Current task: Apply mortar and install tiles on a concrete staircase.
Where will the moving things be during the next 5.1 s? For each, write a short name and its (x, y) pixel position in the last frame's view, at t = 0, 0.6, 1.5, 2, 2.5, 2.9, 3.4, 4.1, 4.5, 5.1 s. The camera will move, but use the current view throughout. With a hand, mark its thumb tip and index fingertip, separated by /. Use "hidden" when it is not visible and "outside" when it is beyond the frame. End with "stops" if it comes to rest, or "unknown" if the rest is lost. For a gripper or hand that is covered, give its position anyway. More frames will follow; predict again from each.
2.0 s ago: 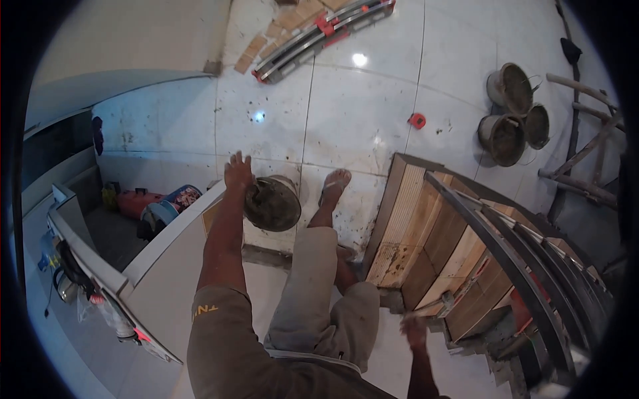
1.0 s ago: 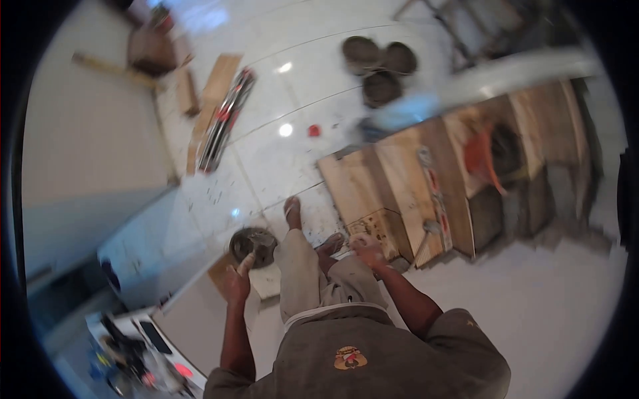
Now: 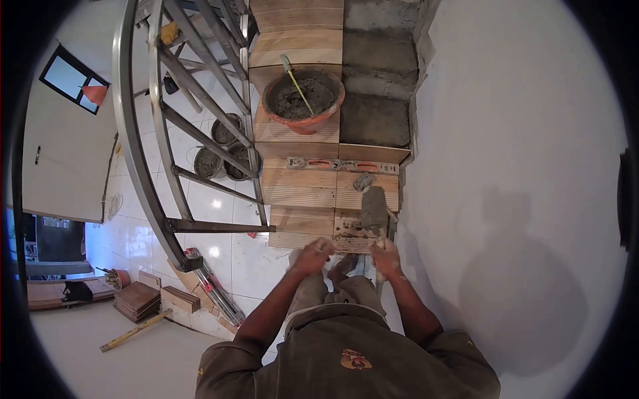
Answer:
steel trowel with wooden handle: (375, 214) (402, 185) (399, 166) (395, 169) (332, 95) (308, 111) (306, 109) (408, 138) (410, 137) (413, 116)
left hand: (334, 245)/(332, 249) (303, 130)/(305, 137) (301, 134)/(296, 152) (310, 114)/(309, 137) (267, 119)/(286, 131) (271, 126)/(290, 138) (274, 116)/(290, 122) (365, 156)/(384, 166) (372, 152)/(391, 159) (380, 157)/(400, 163)
right hand: (370, 245)/(372, 246) (392, 218)/(394, 217) (392, 198)/(395, 197) (393, 201)/(395, 199) (352, 107)/(358, 106) (314, 125)/(317, 124) (320, 118)/(320, 118) (409, 153)/(413, 140) (422, 152)/(419, 143) (416, 134)/(417, 122)

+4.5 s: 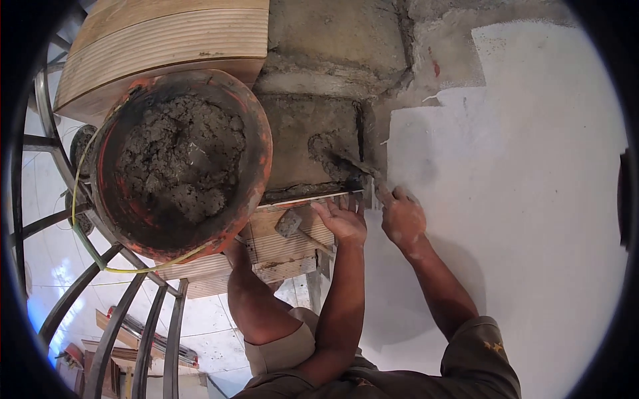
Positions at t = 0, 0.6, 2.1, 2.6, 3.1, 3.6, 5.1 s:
steel trowel with wooden handle: (365, 170) (380, 148) (371, 187) (363, 191) (360, 183) (363, 185) (370, 186)
left hand: (310, 206)/(329, 192) (319, 205)/(340, 192) (328, 203)/(344, 193) stops
right hand: (389, 210)/(384, 190) (391, 195)/(394, 171) (398, 216)/(394, 208) (381, 218)/(383, 216) (376, 201)/(379, 203) (375, 210)/(376, 210) (390, 216)/(390, 215)

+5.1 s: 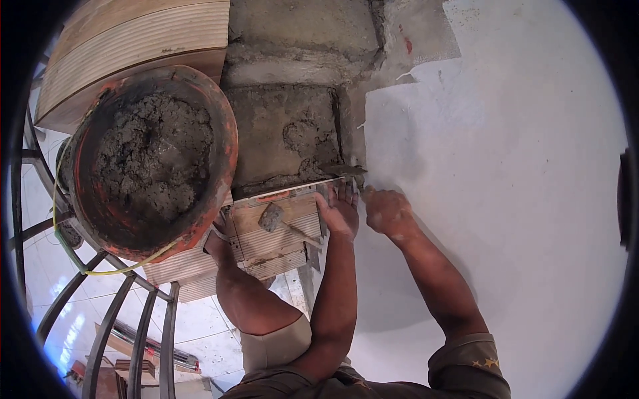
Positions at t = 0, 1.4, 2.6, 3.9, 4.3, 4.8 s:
left hand: (312, 193)/(331, 180) (313, 190)/(332, 178) (313, 191)/(334, 178) (313, 190)/(334, 178) (312, 189)/(332, 182) (286, 200)/(301, 193)
right hand: (372, 201)/(372, 201) (368, 203)/(369, 204) (361, 200)/(362, 198) (365, 198)/(365, 198) (371, 205)/(372, 199) (347, 200)/(356, 188)

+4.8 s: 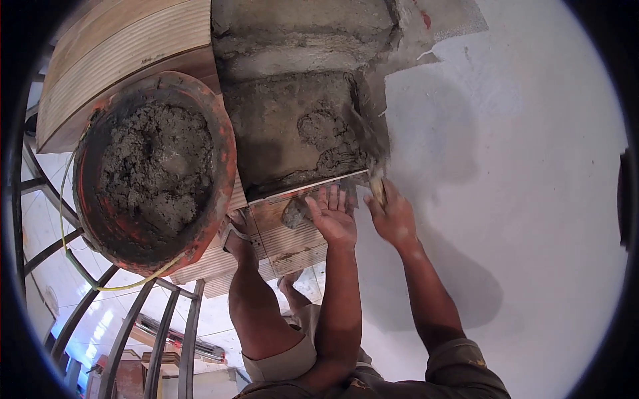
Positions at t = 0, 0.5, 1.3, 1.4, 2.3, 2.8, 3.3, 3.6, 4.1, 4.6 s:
steel trowel with wooden handle: (371, 155) (338, 160) (351, 162) (315, 139) (188, 176) (171, 205) (153, 176) (306, 120) (306, 142) (311, 163)
left hand: (306, 198)/(323, 187) (289, 202)/(306, 185) (291, 208)/(306, 190) (286, 210)/(293, 199) (167, 252)/(177, 241) (180, 253)/(192, 242) (215, 263)/(216, 228) (229, 232)/(254, 204) (218, 238)/(239, 209) (248, 217)/(272, 189)
right hand: (370, 197)/(380, 183) (358, 208)/(360, 182) (346, 185)/(356, 173) (341, 176)/(349, 167) (237, 192)/(234, 166) (196, 239)/(203, 224) (223, 238)/(222, 222) (337, 216)/(321, 187) (322, 190)/(326, 172) (342, 205)/(340, 191)

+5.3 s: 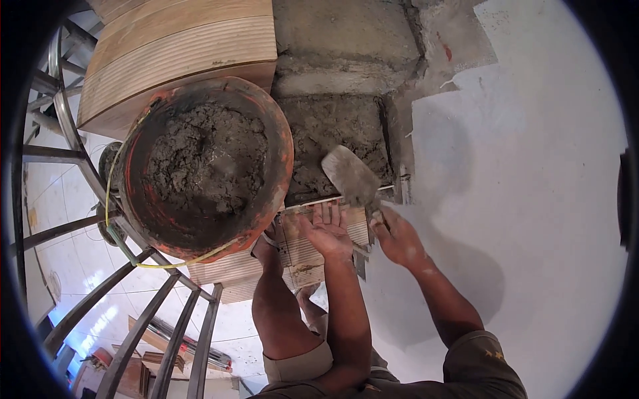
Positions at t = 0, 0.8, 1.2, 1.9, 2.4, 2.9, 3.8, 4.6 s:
steel trowel with wooden handle: (355, 182) (383, 187) (390, 185) (182, 125) (225, 158) (210, 174) (351, 128) (331, 164)
left hand: (294, 217)/(318, 201) (292, 221)/(319, 200) (290, 222)/(311, 205) (241, 217)/(231, 226) (252, 215)/(241, 221) (248, 216)/(235, 224) (272, 228)/(288, 208) (273, 226)/(289, 208)
right hand: (373, 220)/(375, 209) (397, 200)/(406, 205) (399, 204)/(407, 207) (229, 121)/(225, 117) (243, 182)/(252, 167) (231, 193)/(249, 185) (388, 182)/(381, 176) (345, 179)/(341, 201)

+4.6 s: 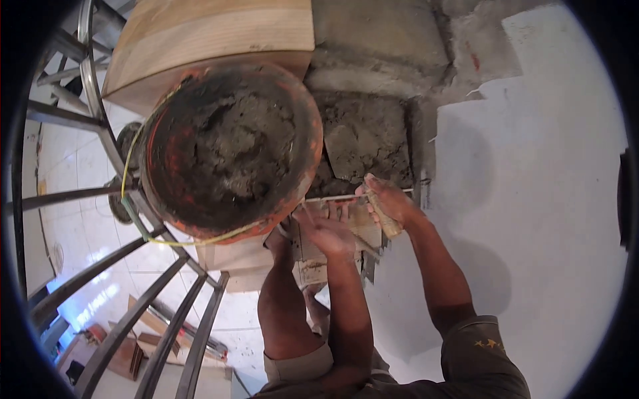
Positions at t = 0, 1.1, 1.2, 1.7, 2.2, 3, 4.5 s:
steel trowel with wooden handle: (354, 162) (354, 182) (355, 183) (348, 188) (345, 188) (347, 190) (394, 185)
right hand: (368, 177)/(361, 199) (380, 211)/(377, 195) (381, 210)/(377, 194) (382, 203)/(379, 193) (374, 207)/(377, 194) (373, 208)/(377, 196) (398, 211)/(404, 215)

